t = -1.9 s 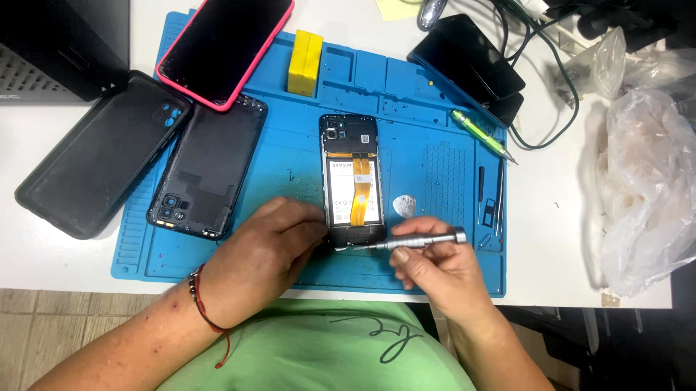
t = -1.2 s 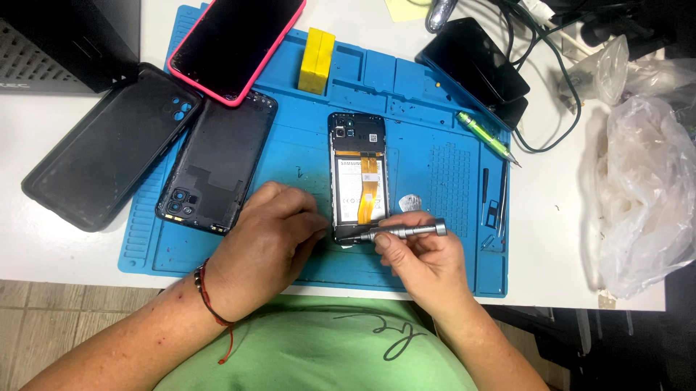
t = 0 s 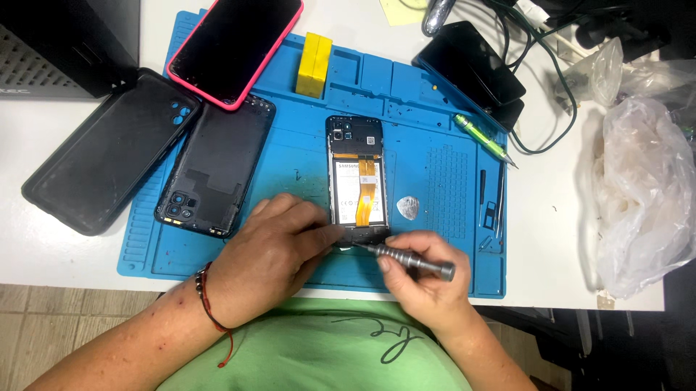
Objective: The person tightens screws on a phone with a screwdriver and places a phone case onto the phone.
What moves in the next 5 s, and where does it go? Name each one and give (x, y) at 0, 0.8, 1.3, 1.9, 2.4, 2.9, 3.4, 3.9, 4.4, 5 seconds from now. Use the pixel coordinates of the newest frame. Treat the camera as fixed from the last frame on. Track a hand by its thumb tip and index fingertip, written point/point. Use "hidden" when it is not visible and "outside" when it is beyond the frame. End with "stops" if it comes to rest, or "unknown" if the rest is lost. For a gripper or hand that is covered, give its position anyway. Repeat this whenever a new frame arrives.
silver precision screwdriver: (408, 258) (399, 267) (415, 259) (423, 258) (415, 255) (412, 257) (395, 243) (405, 233) (402, 241) (409, 229)
left hand: (332, 249)/(346, 229) (329, 248)/(351, 231) (332, 245)/(346, 230) (329, 243)/(342, 232) (328, 246)/(344, 231) (328, 245)/(341, 232) (364, 250)/(369, 238) (401, 242)/(399, 243) (397, 244)/(406, 240) (351, 233)/(369, 214)
right hand: (381, 265)/(390, 251) (372, 265)/(385, 250) (390, 263)/(402, 249) (400, 258)/(406, 245) (393, 255)/(400, 243) (389, 256)/(395, 244) (363, 244)/(382, 237) (374, 248)/(376, 218) (376, 234)/(405, 246) (381, 229)/(408, 234)

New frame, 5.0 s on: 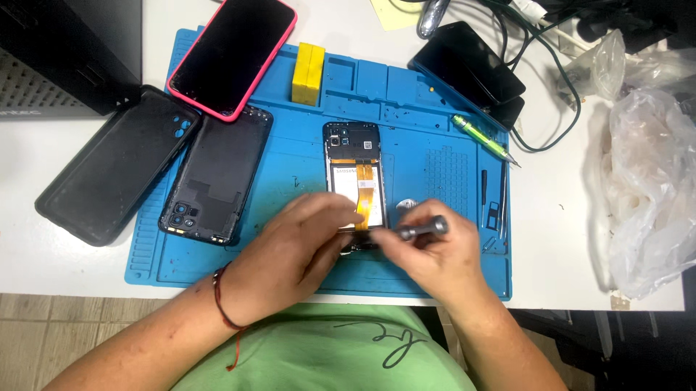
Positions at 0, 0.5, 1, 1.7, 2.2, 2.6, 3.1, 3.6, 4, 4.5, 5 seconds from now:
silver precision screwdriver: (405, 232) (488, 233) (482, 232) (436, 229) (404, 235) (406, 232) (386, 237) (402, 233) (412, 239) (491, 226) (424, 243)
left hand: (345, 238)/(362, 219) (346, 256)/(358, 240) (331, 243)/(333, 230) (347, 255)/(365, 239) (346, 255)/(361, 238) (342, 257)/(361, 237) (389, 256)/(389, 231) (396, 240)/(405, 232) (391, 244)/(418, 229) (354, 252)/(367, 238) (324, 248)/(320, 234)
right hand: (377, 234)/(404, 238) (481, 219)/(482, 221) (475, 218)/(479, 220) (422, 241)/(422, 220) (396, 245)/(392, 226) (396, 243)/(394, 224) (379, 248)/(371, 233) (377, 244)/(381, 240) (377, 242)/(381, 234) (456, 223)/(464, 207) (405, 244)/(405, 217)

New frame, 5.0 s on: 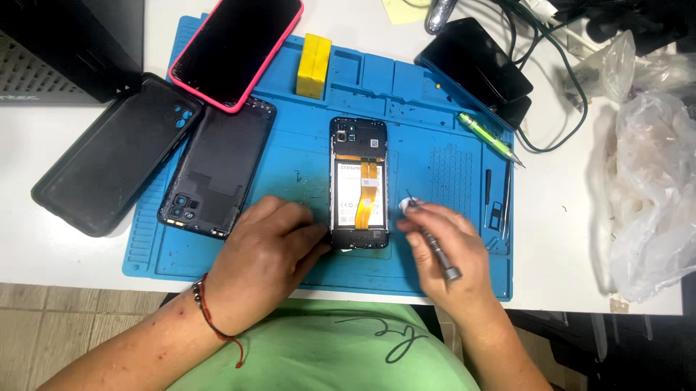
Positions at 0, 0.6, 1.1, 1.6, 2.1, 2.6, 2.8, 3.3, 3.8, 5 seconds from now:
silver precision screwdriver: (433, 242) (428, 251) (452, 206) (447, 189) stops
black phone back cover: (217, 167) (217, 167) (217, 167) (221, 166) (277, 183) (351, 202) (352, 202) (374, 193) (434, 186) (366, 184)
left hand: (327, 244)/(323, 229) (328, 242)/(331, 234) (335, 252)/(341, 233) (250, 237)/(235, 219) (257, 243)/(252, 240) (301, 251)/(308, 245) (302, 247)/(305, 246) (305, 244)/(293, 249) (301, 247)/(292, 248) (320, 244)/(342, 198)
right hand: (409, 242)/(409, 215) (404, 247)/(401, 223) (456, 216)/(436, 192) (454, 200)/(447, 177) (444, 210)/(449, 191) (402, 227)/(406, 218) (410, 223)/(421, 226) (426, 221)/(442, 235) (461, 221)/(482, 222) (368, 257)/(384, 191)

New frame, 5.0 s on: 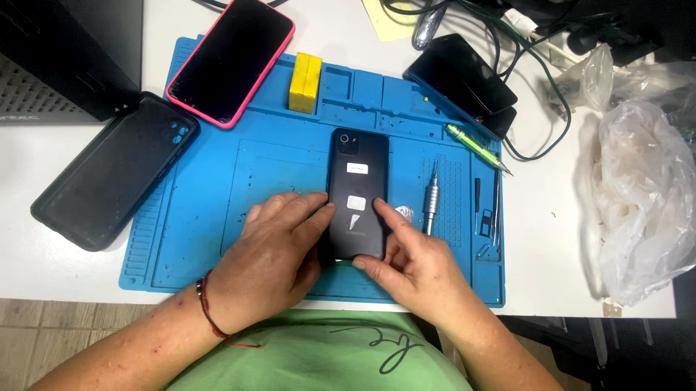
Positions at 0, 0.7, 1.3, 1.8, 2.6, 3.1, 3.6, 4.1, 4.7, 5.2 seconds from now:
opened smartphone body: (357, 195) (362, 202) (362, 202) (362, 202) (362, 206) (355, 210) (358, 217) (356, 201) (404, 211) (400, 183)
black phone back cover: (357, 194) (362, 195) (358, 206) (355, 197) (353, 205) (347, 206) (348, 213) (337, 199) (383, 208) (379, 181)
left hand: (312, 254)/(333, 209) (364, 208)/(375, 157) (393, 161)/(380, 145) (389, 140)/(378, 127) (371, 141)/(355, 138) (384, 132)/(348, 144) (389, 139)/(349, 145) (321, 106)/(308, 144) (409, 214)/(348, 187) (395, 181)/(362, 170)
right hand: (360, 267)/(374, 201) (351, 264)/(366, 214) (347, 262)/(367, 219) (351, 262)/(364, 225) (356, 270)/(365, 235) (356, 274)/(364, 236) (371, 238)/(368, 233) (367, 229)/(373, 217) (393, 219)/(402, 213) (415, 208)/(412, 216)

